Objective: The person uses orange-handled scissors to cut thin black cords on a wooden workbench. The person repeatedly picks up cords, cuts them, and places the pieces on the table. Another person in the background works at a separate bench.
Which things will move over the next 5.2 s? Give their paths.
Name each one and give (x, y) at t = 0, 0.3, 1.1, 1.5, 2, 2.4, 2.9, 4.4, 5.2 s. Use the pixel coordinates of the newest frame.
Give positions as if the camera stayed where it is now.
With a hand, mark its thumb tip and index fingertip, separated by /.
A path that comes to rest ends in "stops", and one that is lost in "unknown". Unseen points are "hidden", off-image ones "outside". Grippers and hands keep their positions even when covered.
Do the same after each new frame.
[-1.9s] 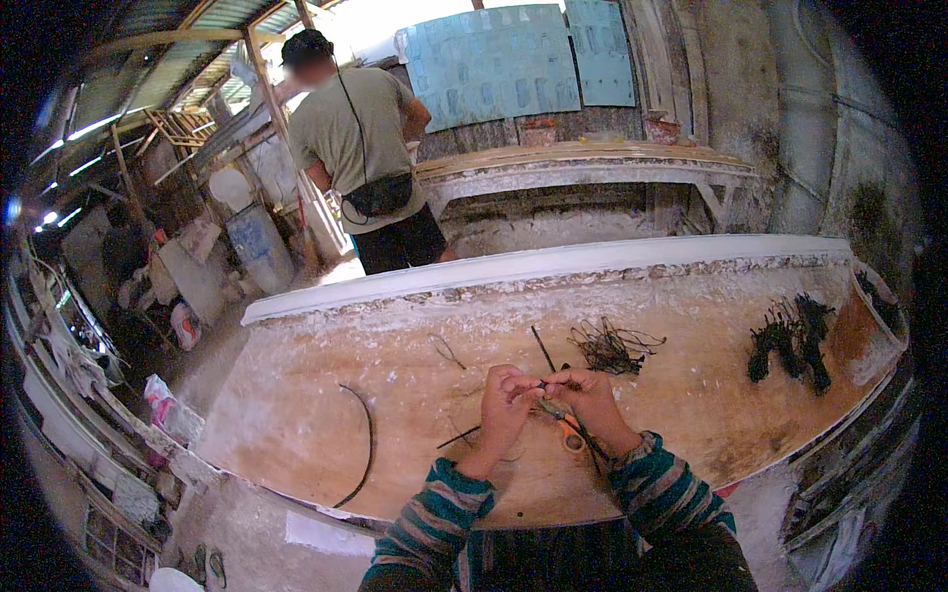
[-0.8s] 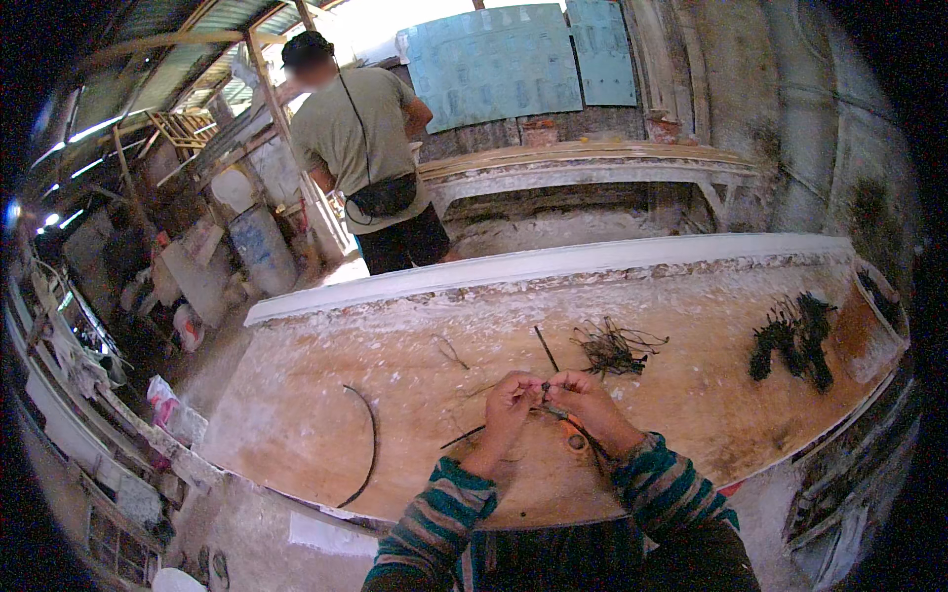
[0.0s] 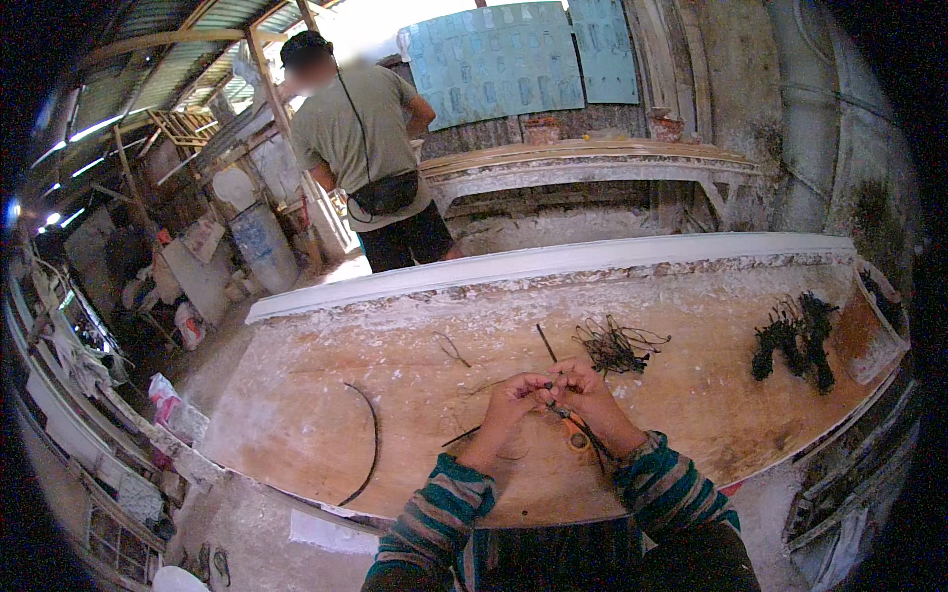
left hand: (548, 392)/(550, 382) (546, 395)/(550, 391) (536, 380)/(536, 378) (555, 382)/(557, 374) (547, 391)/(543, 390) (541, 400)/(539, 399) (539, 392)/(539, 389) (524, 375)/(525, 378) (525, 375)/(518, 383)
right hand: (553, 390)/(552, 387) (553, 393)/(549, 393) (551, 396)/(547, 395) (559, 390)/(561, 384) (546, 399)/(549, 398) (549, 405)/(553, 409) (546, 403)/(544, 390) (565, 376)/(567, 370) (580, 367)/(582, 362)

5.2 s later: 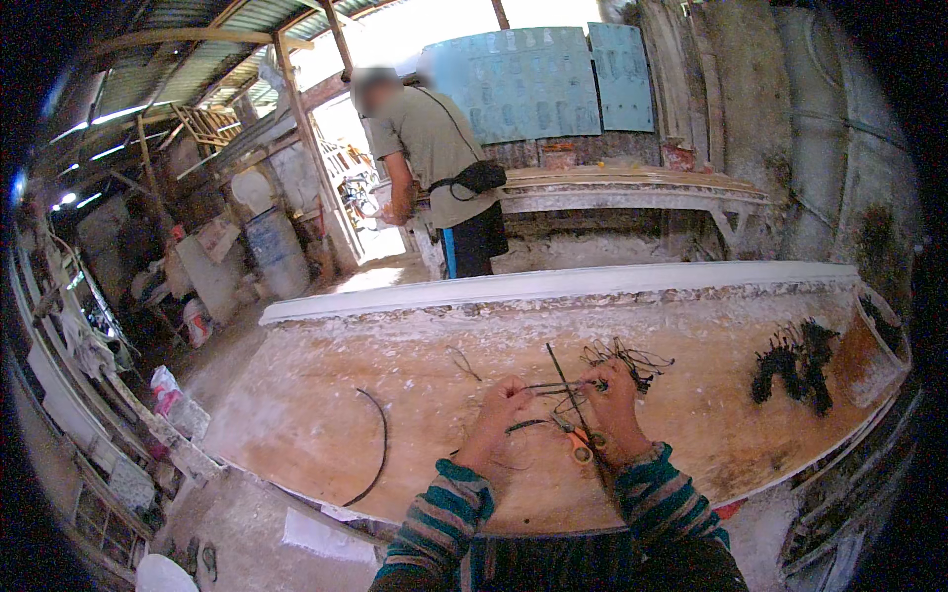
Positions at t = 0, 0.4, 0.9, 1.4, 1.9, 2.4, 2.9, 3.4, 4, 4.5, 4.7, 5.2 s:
thin black split cord: (554, 388) (533, 404) (551, 397) (577, 405) (536, 401) (549, 396) (581, 406) (542, 390) (547, 399) (575, 408) (583, 405) (548, 389)
left hand: (533, 391)/(527, 398) (518, 386)/(518, 387) (540, 398)/(539, 399) (570, 440)/(569, 441) (515, 386)/(515, 386) (538, 399)/(535, 396) (574, 434)/(573, 434) (519, 386)/(515, 387) (536, 399)/(533, 397) (575, 443)/(571, 446) (578, 437)/(574, 441) (529, 390)/(525, 393)
right hand: (586, 386)/(588, 381) (554, 429)/(552, 425) (563, 417)/(564, 418) (593, 385)/(587, 378) (555, 421)/(553, 420) (559, 418)/(562, 419) (594, 385)/(592, 378) (567, 401)/(566, 402) (554, 417)/(559, 417) (590, 389)/(591, 384) (597, 381)/(595, 370) (574, 394)/(576, 391)

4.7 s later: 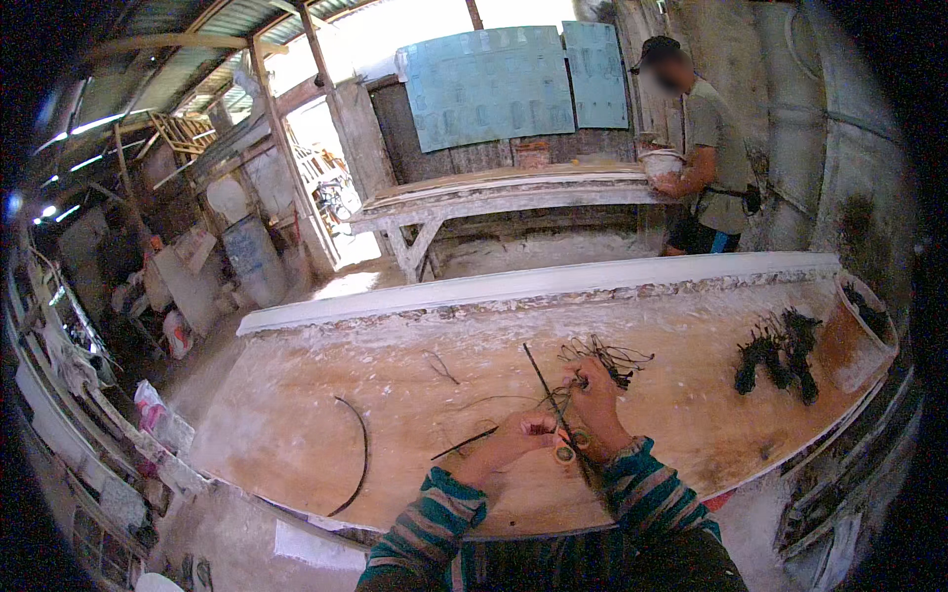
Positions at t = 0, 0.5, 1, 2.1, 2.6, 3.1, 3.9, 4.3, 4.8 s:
thin black split cord: (561, 404) (525, 389) (510, 412) (557, 401) (513, 397) (511, 410) (559, 400) (544, 392) (501, 405)
left hand: (559, 437)/(554, 441) (507, 391)/(502, 395) (498, 390)/(495, 390) (550, 435)/(551, 438) (496, 384)/(493, 382) (504, 391)/(500, 396) (558, 437)/(557, 444) (523, 400)/(528, 401) (491, 381)/(485, 384)
right hand: (575, 380)/(573, 368) (552, 394)/(554, 390) (524, 439)/(522, 438) (568, 382)/(562, 372) (539, 412)/(536, 412) (524, 437)/(524, 433) (568, 381)/(560, 369) (565, 377)/(564, 377) (516, 444)/(509, 436)

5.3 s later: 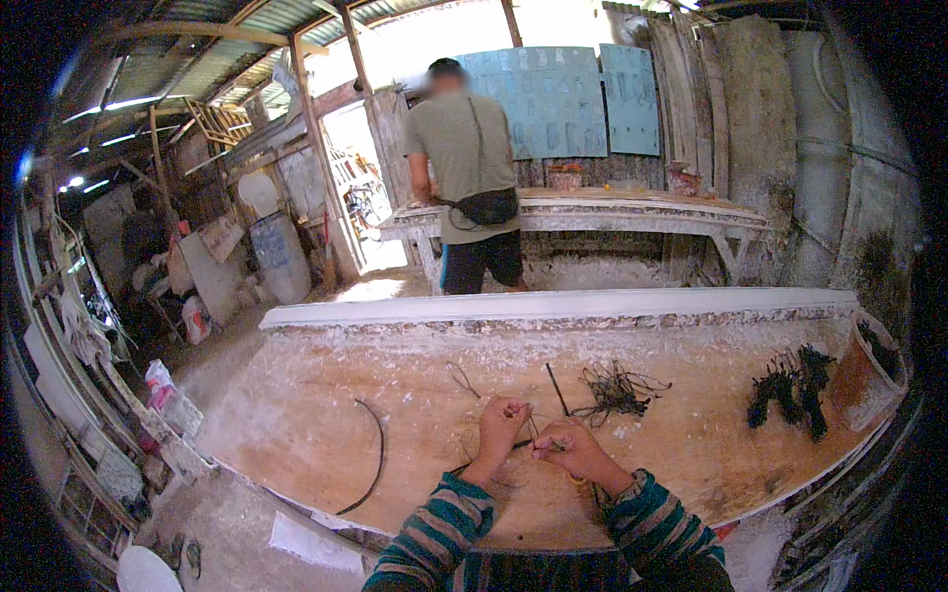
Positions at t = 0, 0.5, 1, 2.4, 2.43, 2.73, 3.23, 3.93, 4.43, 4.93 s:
thin black split cord: (533, 428) (535, 429) (546, 408) (530, 416) (529, 416) (530, 413) (603, 397) hidden hidden hidden
long flat black cord: (567, 414) (567, 414) (567, 414) (567, 414) (567, 414) (567, 414) (567, 414) (552, 412) (529, 403) (539, 402)
left hand: (528, 406)/(522, 406) (533, 410)/(526, 407) (539, 416)/(536, 416) (511, 401)/(508, 399) (510, 402)/(508, 400) (508, 397)/(508, 396) (518, 403)/(518, 393) (534, 419)/(538, 406) (507, 400)/(507, 395) (485, 386)/(490, 376)
right hand: (535, 458)/(538, 450) (536, 453)/(540, 450) (560, 424)/(569, 420) (553, 435)/(562, 435) (552, 437)/(561, 437) (554, 431)/(564, 432) (619, 381)/(625, 375) (568, 431)/(567, 413) (579, 410)/(585, 409) (587, 413)/(588, 419)

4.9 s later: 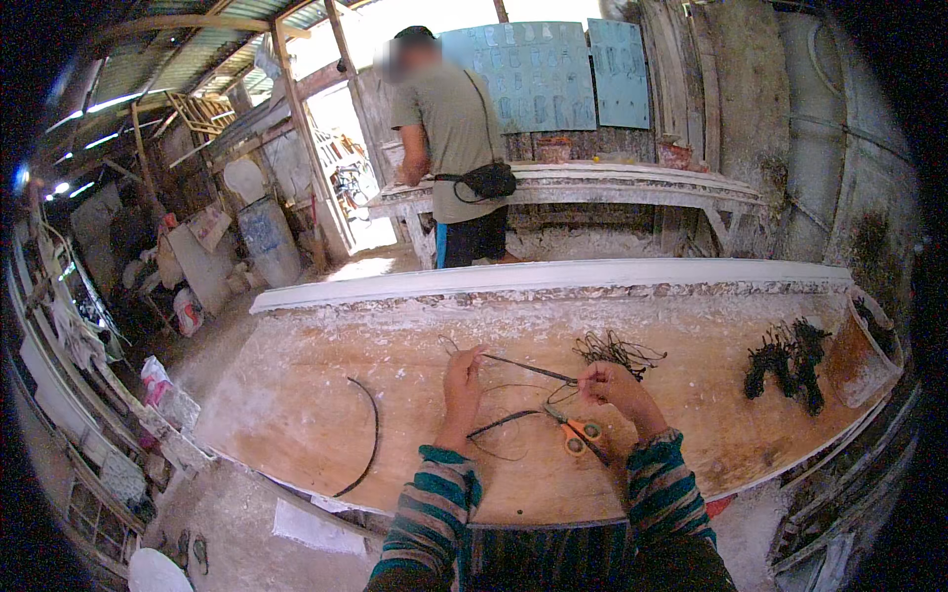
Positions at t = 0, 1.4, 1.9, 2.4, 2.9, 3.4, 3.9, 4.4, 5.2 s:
long flat black cord: (533, 369) (577, 348) (503, 330) (486, 354) (501, 338) (514, 326) (531, 320) (538, 318) (551, 315)
left hand: (478, 359)/(483, 349) (489, 374)/(486, 368) (539, 388)/(539, 393) (531, 386)/(536, 387) (539, 389)/(542, 394) stops
right hand: (582, 383)/(583, 390) (631, 345)/(628, 334) (560, 388)/(557, 380) (560, 397)/(559, 397) (555, 399)/(551, 398) stops

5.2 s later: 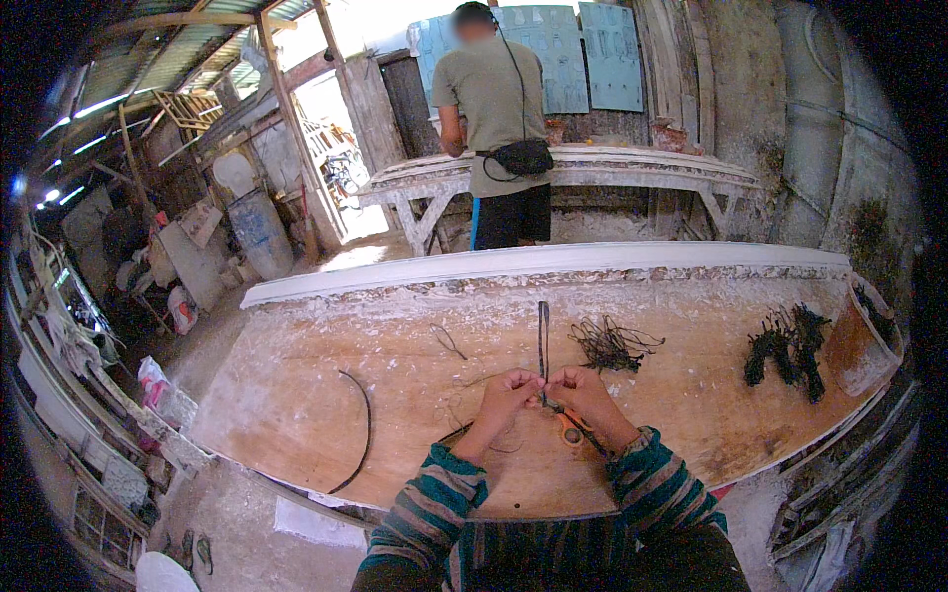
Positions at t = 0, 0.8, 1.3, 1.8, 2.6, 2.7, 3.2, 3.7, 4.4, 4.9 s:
long flat black cord: (544, 303) (531, 309) (505, 306) (503, 307) (468, 339) (471, 337) (520, 312) (545, 301) (575, 328) (457, 391)

